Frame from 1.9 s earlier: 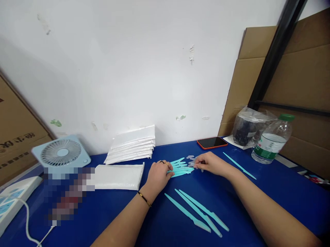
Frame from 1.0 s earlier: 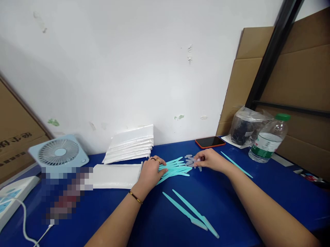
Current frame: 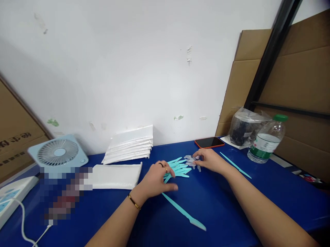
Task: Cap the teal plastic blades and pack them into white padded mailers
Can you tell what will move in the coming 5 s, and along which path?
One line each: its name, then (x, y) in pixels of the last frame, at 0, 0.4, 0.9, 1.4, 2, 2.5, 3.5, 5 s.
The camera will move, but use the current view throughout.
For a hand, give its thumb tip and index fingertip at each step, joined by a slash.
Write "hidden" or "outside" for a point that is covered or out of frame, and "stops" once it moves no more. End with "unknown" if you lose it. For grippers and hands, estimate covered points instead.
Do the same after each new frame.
bunch of teal plastic blades: (177, 168) (177, 168) (177, 168) (177, 169) (179, 177) stops
teal plastic blade: (183, 211) (183, 178) (181, 177) (182, 190) stops
pile of clear plastic caps: (191, 161) (191, 161) (191, 161) (192, 162) (193, 165) (194, 166) (197, 172) (197, 172)
left hand: (178, 189)/(175, 177) (174, 180)/(172, 180) (174, 180)/(172, 181) (183, 187)/(180, 166) (175, 172)/(169, 163) (173, 171)/(167, 161) (165, 169)/(165, 170) (170, 173)/(167, 173)
right hand: (193, 162)/(193, 158) (193, 185)/(195, 184) (197, 178)/(196, 179) (193, 156)/(189, 157) (195, 157)/(186, 158) (195, 158)/(185, 161) (190, 165)/(190, 164) (194, 162)/(195, 162)

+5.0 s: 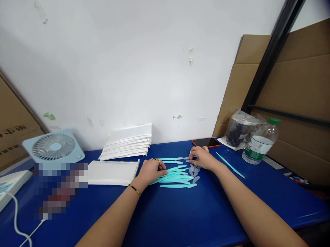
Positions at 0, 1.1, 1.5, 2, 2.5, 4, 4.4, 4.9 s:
left hand: (167, 171)/(165, 171) (161, 163)/(161, 163) (162, 163)/(161, 163) (171, 170)/(172, 163) (168, 171)/(167, 169) (164, 171)/(163, 172) (163, 169)/(162, 170) (165, 167)/(164, 167)
right hand: (191, 161)/(192, 161) (189, 160)/(187, 161) (186, 162)/(184, 163) (194, 153)/(192, 153) (195, 157)/(194, 156) (191, 174)/(189, 173) (195, 170)/(191, 172) (188, 167)/(185, 167)

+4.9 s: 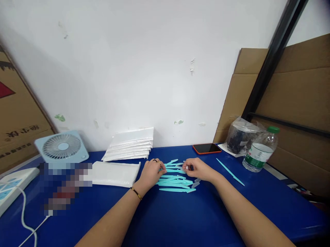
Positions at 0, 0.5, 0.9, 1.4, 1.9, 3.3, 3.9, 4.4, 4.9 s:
left hand: (165, 171)/(164, 171) (167, 169)/(166, 169) (167, 180)/(164, 180) (165, 170)/(164, 172) (167, 167)/(167, 168) (167, 178)/(166, 178) (165, 167)/(164, 169) (166, 168)/(164, 170) (170, 182)/(169, 180)
right hand: (187, 171)/(185, 172) (185, 170)/(182, 170) (198, 172)/(193, 173) (196, 174)/(193, 172) (190, 160)/(191, 160) (199, 169)/(197, 168) (189, 155)/(189, 156) (186, 162)/(185, 161) (200, 184)/(197, 180)

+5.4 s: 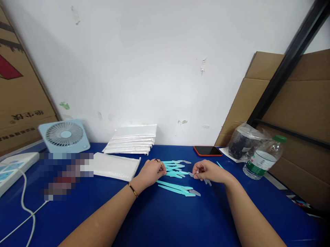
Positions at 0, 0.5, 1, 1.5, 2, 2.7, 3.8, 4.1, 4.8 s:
left hand: (166, 172)/(164, 174) (166, 173)/(165, 174) (167, 172)/(166, 176) (162, 163)/(163, 163) (163, 163)/(164, 164) (170, 185)/(169, 180) (165, 162)/(162, 171) (167, 164)/(164, 172) (171, 185)/(170, 184)
right hand: (195, 178)/(195, 176) (193, 177)/(193, 176) (187, 177)/(187, 177) (189, 160)/(188, 160) (184, 165)/(184, 165) (195, 186)/(193, 180) (188, 164)/(187, 162) (184, 168)/(183, 165) (196, 177)/(198, 176)

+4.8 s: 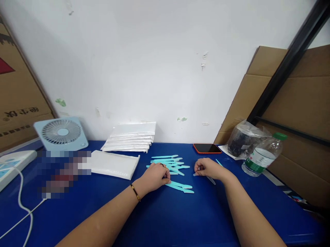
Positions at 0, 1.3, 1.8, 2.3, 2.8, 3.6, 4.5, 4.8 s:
bunch of teal plastic blades: (172, 166) (172, 166) (172, 166) (172, 166) (172, 166) (172, 166) (174, 183) (189, 191)
teal plastic blade: (177, 187) (177, 187) (177, 187) (177, 185) (173, 165) (174, 163) hidden hidden
left hand: (171, 182)/(169, 182) (166, 173)/(164, 175) (169, 175)/(168, 176) (171, 185)/(171, 184) (168, 166)/(168, 171) (167, 165)/(167, 170) (169, 180)/(169, 175) (182, 170)/(180, 168)
right hand: (196, 175)/(197, 173) (192, 175)/(190, 175) (186, 177)/(184, 177) (214, 183)/(211, 180) (196, 154)/(197, 154) (183, 163)/(185, 164) (178, 180)/(173, 174) (183, 158)/(180, 150)

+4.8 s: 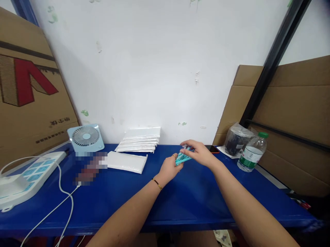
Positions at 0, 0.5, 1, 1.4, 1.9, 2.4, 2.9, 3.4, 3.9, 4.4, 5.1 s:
bunch of teal plastic blades: (182, 158) (183, 172) (181, 176) (183, 194) (190, 172) (182, 167) (179, 170) (177, 170) (180, 178) (173, 179) (170, 186)
white padded mailer: (126, 162) (126, 162) (126, 162) (126, 162) (139, 169) (149, 170) (149, 171) (151, 172) (151, 174) (144, 177) (154, 174)
left hand: (182, 163)/(181, 162) (184, 175)/(184, 171) (177, 181)/(175, 178) (175, 181)/(180, 178) (162, 179)/(161, 178) (158, 181)/(163, 162) (162, 174)/(166, 164) (163, 179)/(169, 163) (166, 186)/(170, 167) (163, 194)/(169, 166) (145, 180)/(151, 160)
right hand: (182, 152)/(180, 146) (184, 180)/(182, 165) (188, 180)/(187, 175) (181, 207)/(180, 205) (193, 187)/(193, 184) (188, 174)/(187, 173) (191, 167)/(187, 167) (180, 167)/(180, 168) (179, 166)/(176, 158) (175, 162)/(170, 161) (181, 174)/(175, 171)

